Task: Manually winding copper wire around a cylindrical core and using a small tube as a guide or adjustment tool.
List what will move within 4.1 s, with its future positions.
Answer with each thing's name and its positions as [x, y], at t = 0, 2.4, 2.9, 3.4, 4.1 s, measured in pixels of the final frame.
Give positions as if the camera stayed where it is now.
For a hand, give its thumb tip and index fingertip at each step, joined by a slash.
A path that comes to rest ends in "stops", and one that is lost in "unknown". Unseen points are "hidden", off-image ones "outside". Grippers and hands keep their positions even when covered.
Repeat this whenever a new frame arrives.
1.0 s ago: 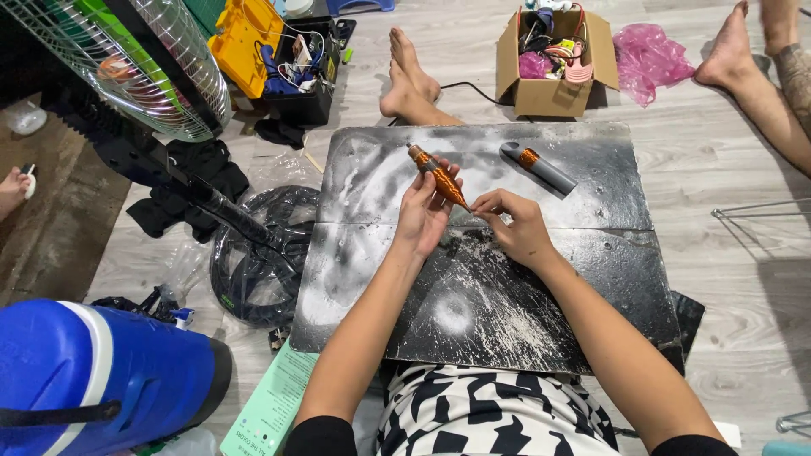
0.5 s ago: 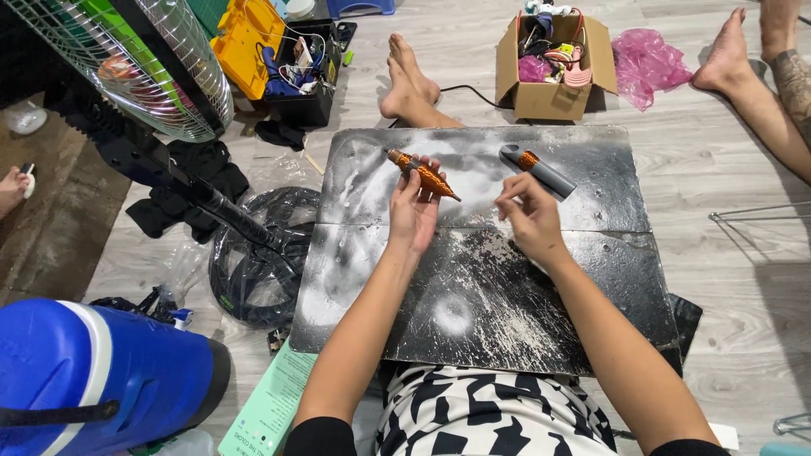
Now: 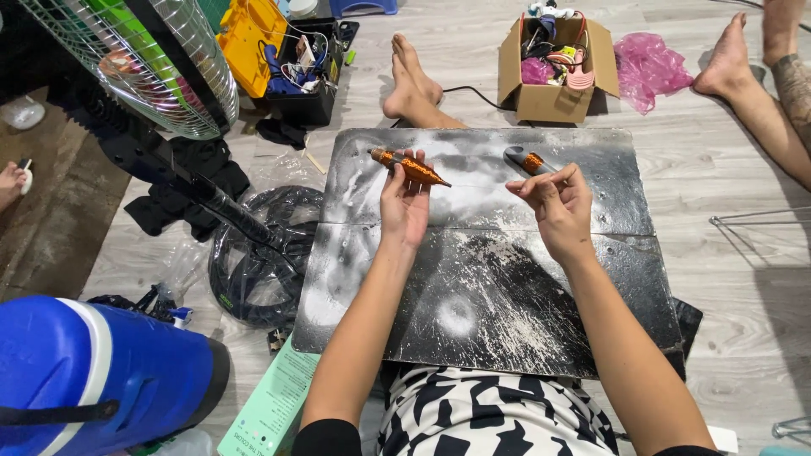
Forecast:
tapered spool of copper wire: [409, 167] [341, 165] [342, 162] [403, 155] [388, 127]
left hand: [397, 164]/[399, 151] [330, 160]/[334, 154] [334, 158]/[336, 152] [400, 152]/[405, 139] [386, 122]/[380, 114]

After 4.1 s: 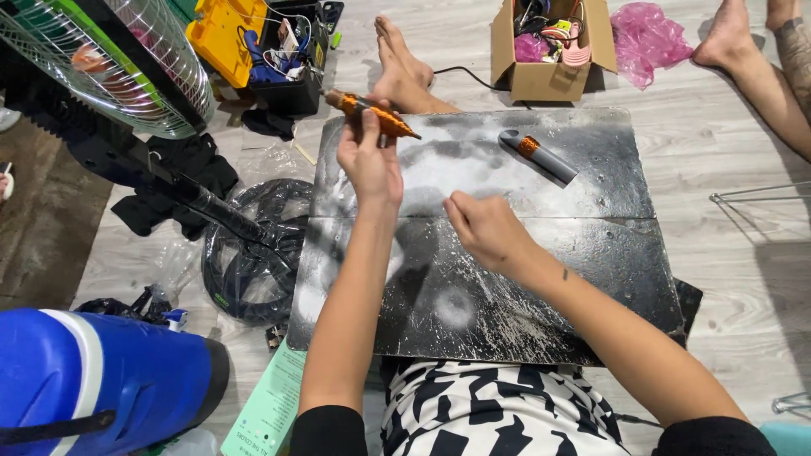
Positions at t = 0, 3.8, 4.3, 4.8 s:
tapered spool of copper wire: [373, 114] [371, 143] stops

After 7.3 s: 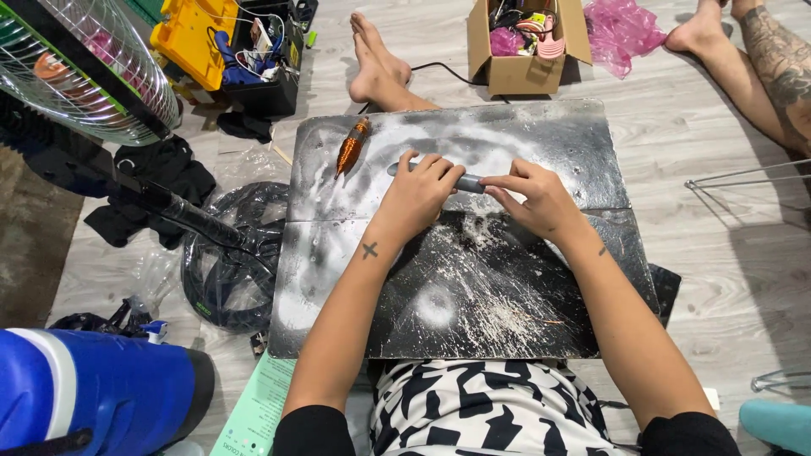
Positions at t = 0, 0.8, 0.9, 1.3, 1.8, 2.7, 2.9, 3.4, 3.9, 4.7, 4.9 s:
gray plastic tube with copper coil: [440, 177] [444, 162] [447, 156] [448, 164] [448, 167] [465, 177] [461, 172] [433, 160] [448, 167] [426, 156] [437, 161]
left hand: [454, 186]/[460, 168] [455, 167]/[467, 158] [455, 169]/[470, 153] [476, 192]/[487, 159] [481, 192]/[487, 164] [492, 210]/[495, 218] [488, 203]/[490, 212] [471, 175]/[468, 176] [473, 190]/[476, 183] [462, 172]/[453, 173] [471, 180]/[468, 180]
right hand: [490, 186]/[482, 180] [483, 190]/[482, 167] [483, 186]/[483, 165] [487, 193]/[483, 178] [498, 187]/[489, 177] [509, 174]/[507, 175] [486, 193]/[486, 202] [474, 212]/[478, 214] [502, 178]/[495, 176] [477, 208]/[470, 204] [494, 193]/[485, 189]

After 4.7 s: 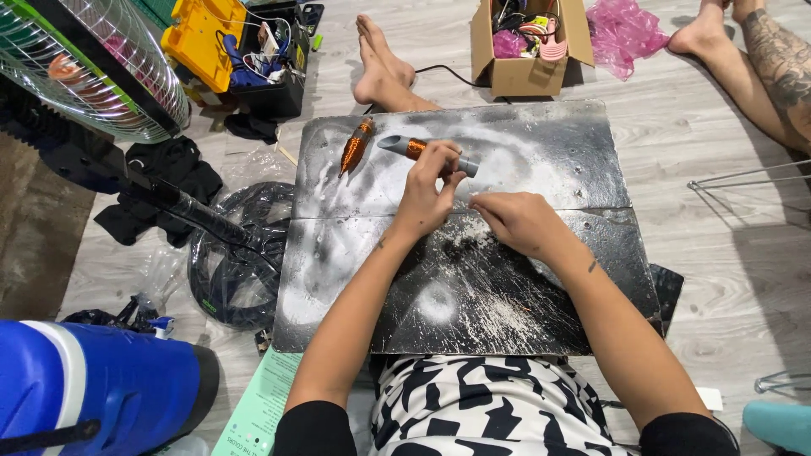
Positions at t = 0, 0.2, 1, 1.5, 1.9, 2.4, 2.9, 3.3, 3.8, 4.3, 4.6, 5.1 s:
gray plastic tube with copper coil: [428, 155] [439, 160] [426, 148] [437, 159] [451, 178] [485, 189] [432, 157] [453, 171] [464, 173] [436, 160] [459, 172] [462, 173]
left hand: [464, 170]/[455, 172] [473, 179]/[470, 179] [460, 162]/[444, 168] [475, 172]/[462, 178] [486, 185]/[486, 174] [517, 212]/[521, 195] [469, 160]/[467, 146] [488, 186]/[490, 174] [494, 190]/[496, 173] [468, 166]/[470, 151] [487, 191]/[494, 173] [494, 193]/[502, 172]
right hand: [480, 206]/[473, 203] [497, 191]/[488, 187] [485, 205]/[481, 210] [486, 205]/[482, 209] [510, 184]/[490, 184] [541, 164]/[530, 167] [488, 201]/[478, 187] [512, 178]/[498, 174] [507, 189]/[487, 185] [487, 198]/[478, 193] [523, 167]/[513, 166] [514, 183]/[492, 178]

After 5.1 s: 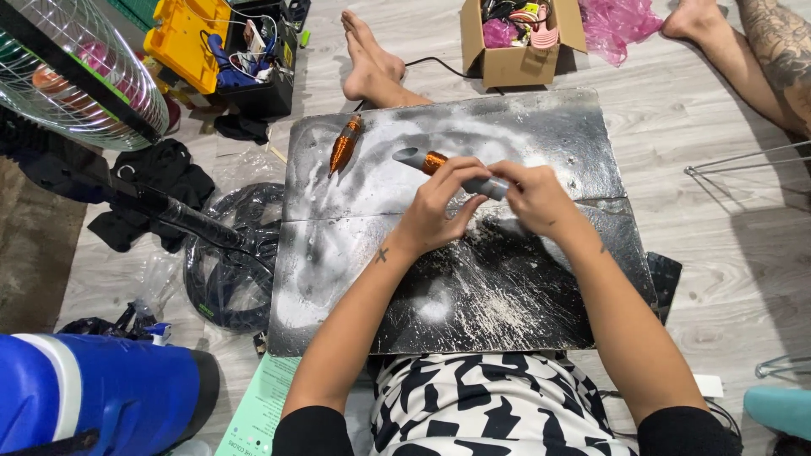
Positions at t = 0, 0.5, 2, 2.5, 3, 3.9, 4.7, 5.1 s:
tapered spool of copper wire: [345, 144] [345, 144] [345, 144] [345, 144] [345, 144] [368, 153] [534, 143] [532, 147]
gray plastic tube with copper coil: [451, 172] [441, 165] [386, 191] [367, 222] [339, 247] [305, 267] [119, 289] [233, 261]
left hand: [485, 192]/[492, 170] [470, 182]/[480, 168] [423, 212]/[428, 189] [402, 244]/[410, 223] [382, 266]/[391, 244] [354, 279]/[356, 256] [158, 262]/[135, 252] [291, 259]/[282, 239]
right hand: [505, 180]/[483, 176] [503, 179]/[490, 175] [431, 197]/[419, 202] [427, 212]/[414, 216] [395, 219]/[380, 224] [381, 139]/[382, 140] [549, 147]/[553, 131] [524, 145]/[513, 124]

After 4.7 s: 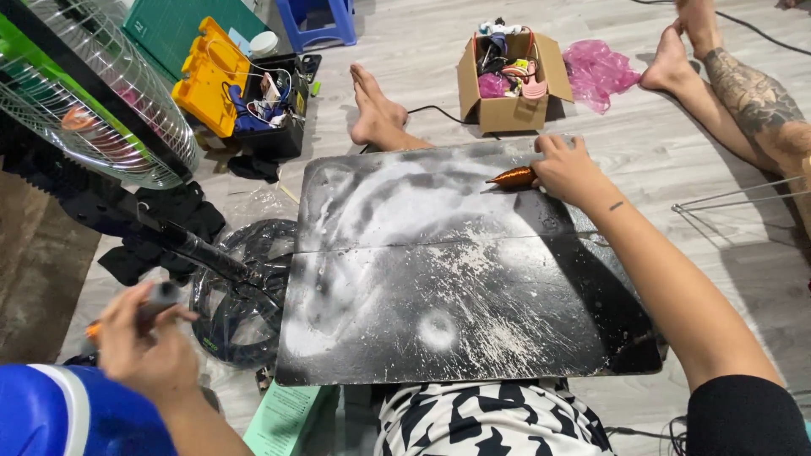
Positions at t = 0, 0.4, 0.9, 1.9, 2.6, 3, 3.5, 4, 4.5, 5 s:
gray plastic tube with copper coil: [129, 317] [239, 289] [364, 225] [392, 224] [402, 228] [417, 255] [413, 245] [406, 220] [427, 188] [420, 200]
left hand: [168, 291]/[147, 281] [294, 287]/[287, 268] [414, 234]/[415, 206] [426, 229]/[429, 201] [422, 231]/[431, 216] [432, 261]/[452, 244] [425, 251]/[448, 231] [429, 222]/[438, 196] [436, 194]/[434, 170] [440, 200]/[437, 179]
right hand: [537, 180]/[541, 166] [514, 179]/[503, 160] [429, 243]/[404, 226] [456, 248]/[445, 245] [458, 262]/[444, 262] [469, 234]/[462, 235] [476, 238]/[466, 239] [458, 237]/[442, 241] [462, 214]/[454, 212] [461, 214]/[457, 214]

